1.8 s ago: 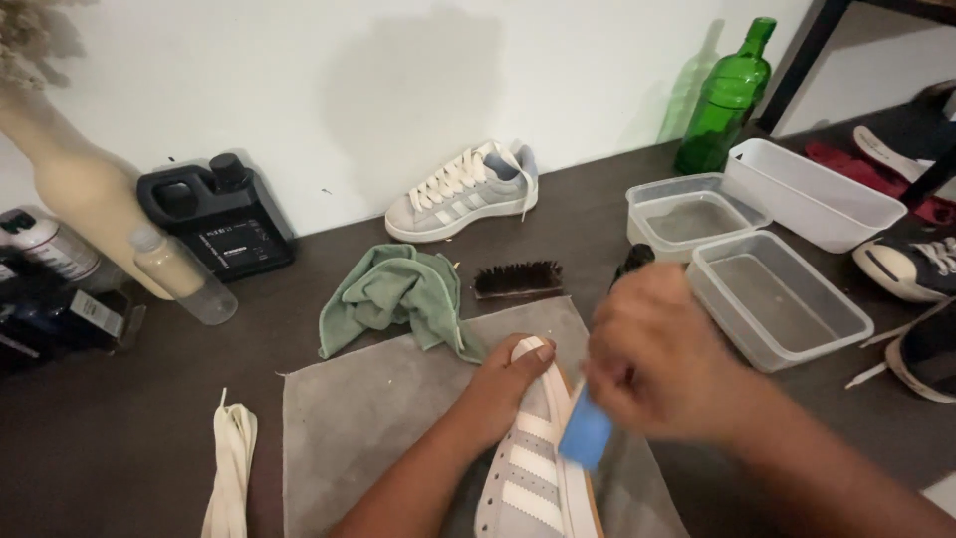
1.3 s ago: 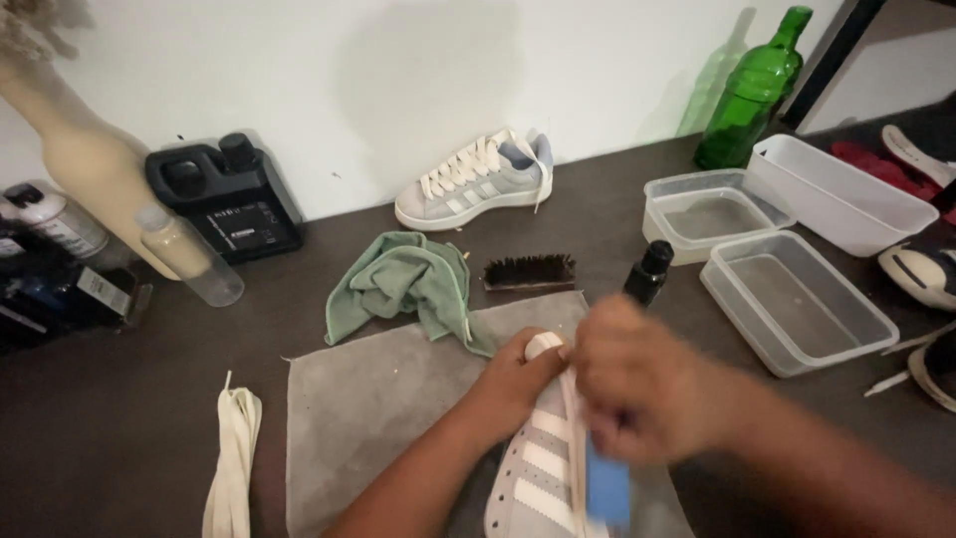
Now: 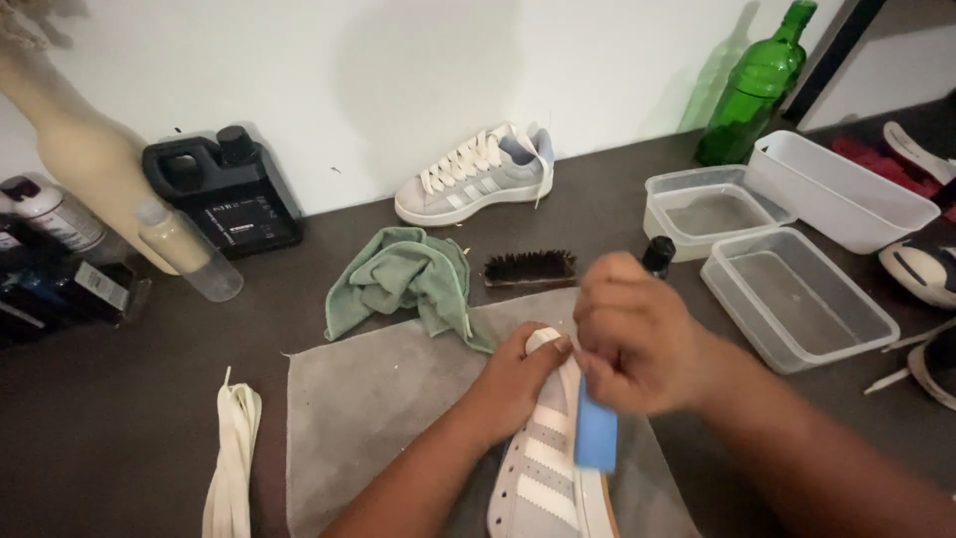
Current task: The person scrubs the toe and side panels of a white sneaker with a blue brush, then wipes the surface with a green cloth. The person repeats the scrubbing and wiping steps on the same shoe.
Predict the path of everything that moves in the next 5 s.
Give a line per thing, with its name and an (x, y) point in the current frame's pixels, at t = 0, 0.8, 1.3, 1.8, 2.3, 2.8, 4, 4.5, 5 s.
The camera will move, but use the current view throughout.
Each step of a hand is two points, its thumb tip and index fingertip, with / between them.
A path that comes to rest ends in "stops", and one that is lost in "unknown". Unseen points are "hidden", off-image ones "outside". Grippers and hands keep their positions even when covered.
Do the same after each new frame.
blue scrub brush with red handle: (596, 421) (591, 417) (605, 478) (606, 437) (592, 377) (586, 432) (576, 364) (568, 446) (578, 367)
left hand: (561, 340)/(564, 341) (567, 339)/(567, 346) (560, 343)/(568, 343) (560, 340)/(568, 338) (563, 338)/(569, 337) (556, 337)/(564, 334) (557, 343)/(563, 346) (561, 370)/(569, 362) (553, 338)/(557, 353)
right hand: (572, 363)/(600, 363) (582, 356)/(575, 351) (576, 444)/(593, 436) (600, 369)/(608, 387) (594, 325)/(617, 338) (555, 381)/(584, 395) (580, 312)/(595, 327) (549, 390)/(571, 400) (585, 322)/(589, 327)

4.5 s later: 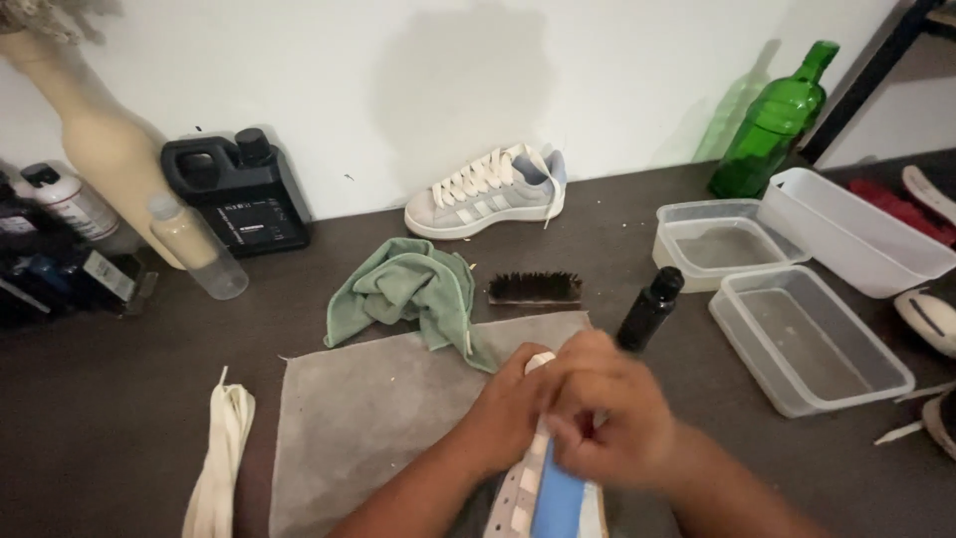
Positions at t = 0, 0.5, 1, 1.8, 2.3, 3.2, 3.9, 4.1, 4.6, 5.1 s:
unlaced white and grey sneaker: (530, 471) (549, 468) (551, 464) (544, 438) (544, 435) (549, 425) (548, 442) (550, 445) (557, 444) (564, 444)
blue scrub brush with red handle: (562, 481) (577, 396) (597, 375) (631, 330) (603, 410) (603, 410) (600, 406) (599, 389) (605, 379) (603, 354)
small black bottle: (648, 311) (648, 311) (673, 263) (627, 277) (625, 281) (609, 236) stops
left hand: (559, 395)/(568, 388) (554, 362)/(557, 377) (541, 359)/(559, 375) (540, 368)/(553, 370) (539, 368)/(551, 371) (540, 363)/(553, 369) (543, 365)/(554, 371) (543, 361)/(552, 372) (542, 353)/(558, 374) (549, 359)/(569, 373)
right hand: (545, 418)/(568, 430) (587, 348)/(591, 354) (607, 333)/(619, 345) (654, 320)/(669, 355) (630, 297)/(664, 308) (584, 259)/(624, 229) (603, 409)/(626, 393) (613, 417)/(615, 392) (598, 357)/(605, 371) (605, 322)/(625, 327)

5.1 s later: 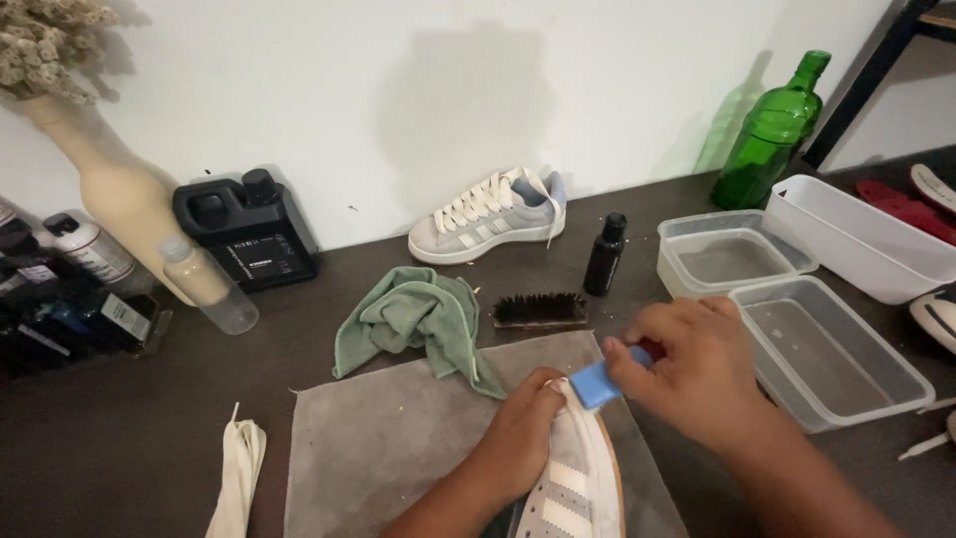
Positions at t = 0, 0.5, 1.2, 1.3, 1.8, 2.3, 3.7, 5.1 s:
unlaced white and grey sneaker: (575, 471) (570, 470) (567, 485) (566, 484) (562, 492) (562, 497) (559, 481) (572, 467)
blue scrub brush with red handle: (608, 380) (629, 479) (637, 521) (636, 461) (633, 527) (627, 537) (623, 484) (586, 401)
right hand: (609, 346)/(630, 350) (609, 415)/(638, 427) (639, 462)/(653, 460) (647, 409)/(673, 428) (609, 508)/(619, 492) (604, 496)/(611, 477) (603, 456)/(598, 440) (569, 347)/(581, 359)

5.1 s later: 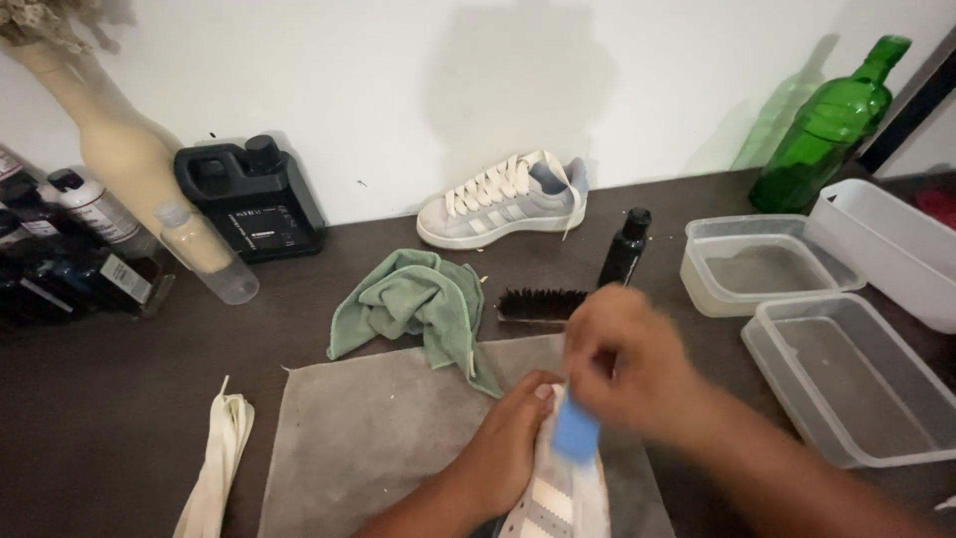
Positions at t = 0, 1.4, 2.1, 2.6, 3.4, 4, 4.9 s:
unlaced white and grey sneaker: (562, 481) (549, 480) (545, 476) (542, 481) stops
blue scrub brush with red handle: (580, 418) (598, 478) (581, 469) (610, 499) (587, 524) (586, 532) (581, 522)
left hand: (544, 387)/(578, 398) (562, 412)/(575, 396) (525, 384)/(561, 397) (531, 387)/(561, 407) (524, 390)/(556, 400) (524, 388)/(552, 408) (524, 385)/(554, 400)
right hand: (568, 355)/(580, 370) (549, 417)/(574, 424) (579, 389)/(585, 398) (562, 511)/(590, 515) (582, 444)/(607, 458) stops

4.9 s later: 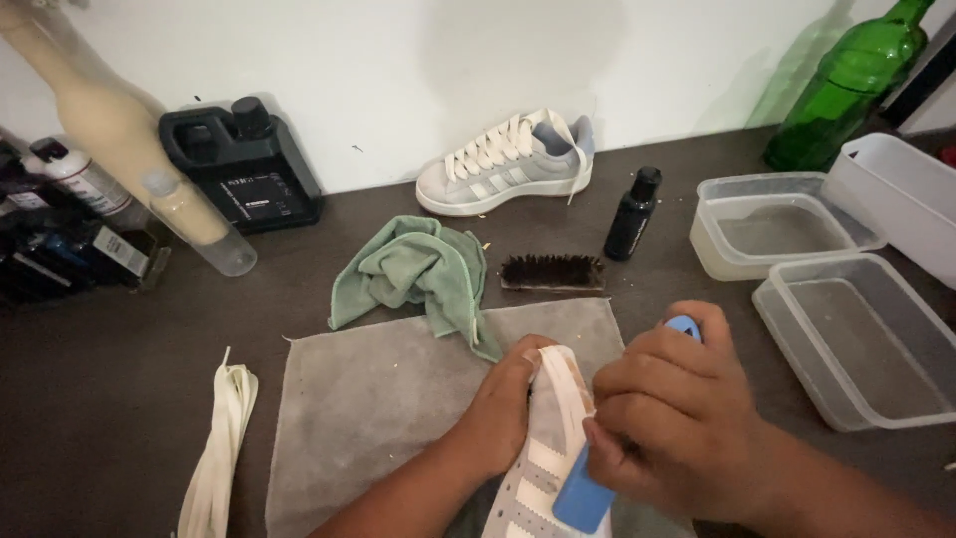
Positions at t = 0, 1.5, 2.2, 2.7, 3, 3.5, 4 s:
unlaced white and grey sneaker: (548, 451) (548, 449) (566, 440) (561, 444) (561, 439) (560, 447) (557, 464)
blue scrub brush with red handle: (589, 487) (600, 475) (580, 337) (601, 408) (616, 427) (600, 391) (634, 527)
left hand: (529, 353)/(560, 367) (541, 347)/(563, 374) (548, 364)/(580, 366) (541, 353)/(571, 380) (535, 345)/(569, 374) (530, 353)/(566, 371) (533, 349)/(561, 372)
right hand: (585, 415)/(612, 426) (576, 407)/(590, 411) (588, 289)/(611, 309) (565, 354)/(602, 358) (568, 370)/(607, 374) (612, 329)/(627, 340) (624, 469)/(629, 471)

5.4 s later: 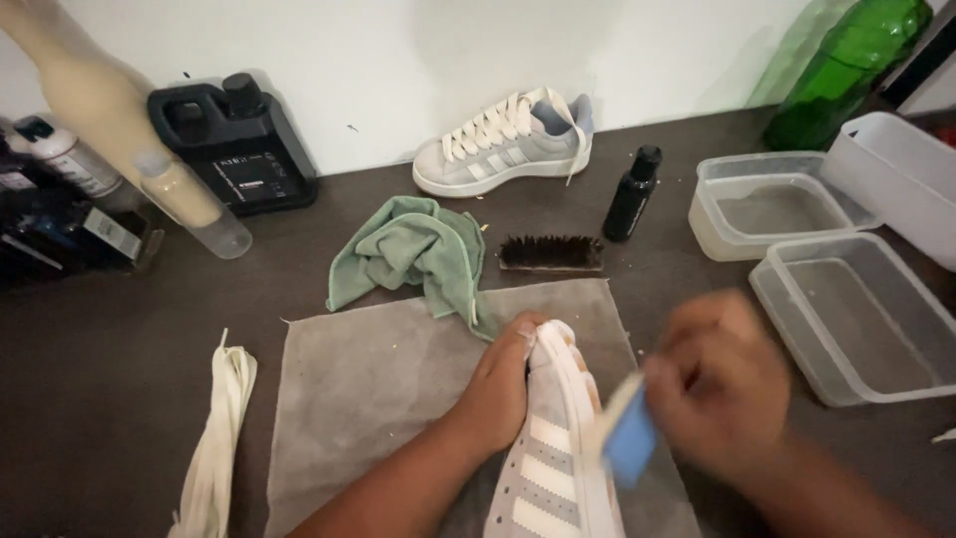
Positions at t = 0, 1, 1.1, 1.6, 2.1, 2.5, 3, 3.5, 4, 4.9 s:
blue scrub brush with red handle: (633, 430) (612, 522) (618, 521) (628, 454) (630, 484) (646, 418) (592, 515) (632, 394) (609, 515) (628, 493)
right hand: (649, 357)/(670, 381) (608, 483)/(620, 475) (609, 487)/(627, 485) (654, 376)/(667, 397) (638, 418)/(648, 429) (657, 354)/(674, 376) (596, 470)/(617, 474) (653, 329)/(670, 357) (610, 480)/(637, 477) (612, 508)/(630, 496)

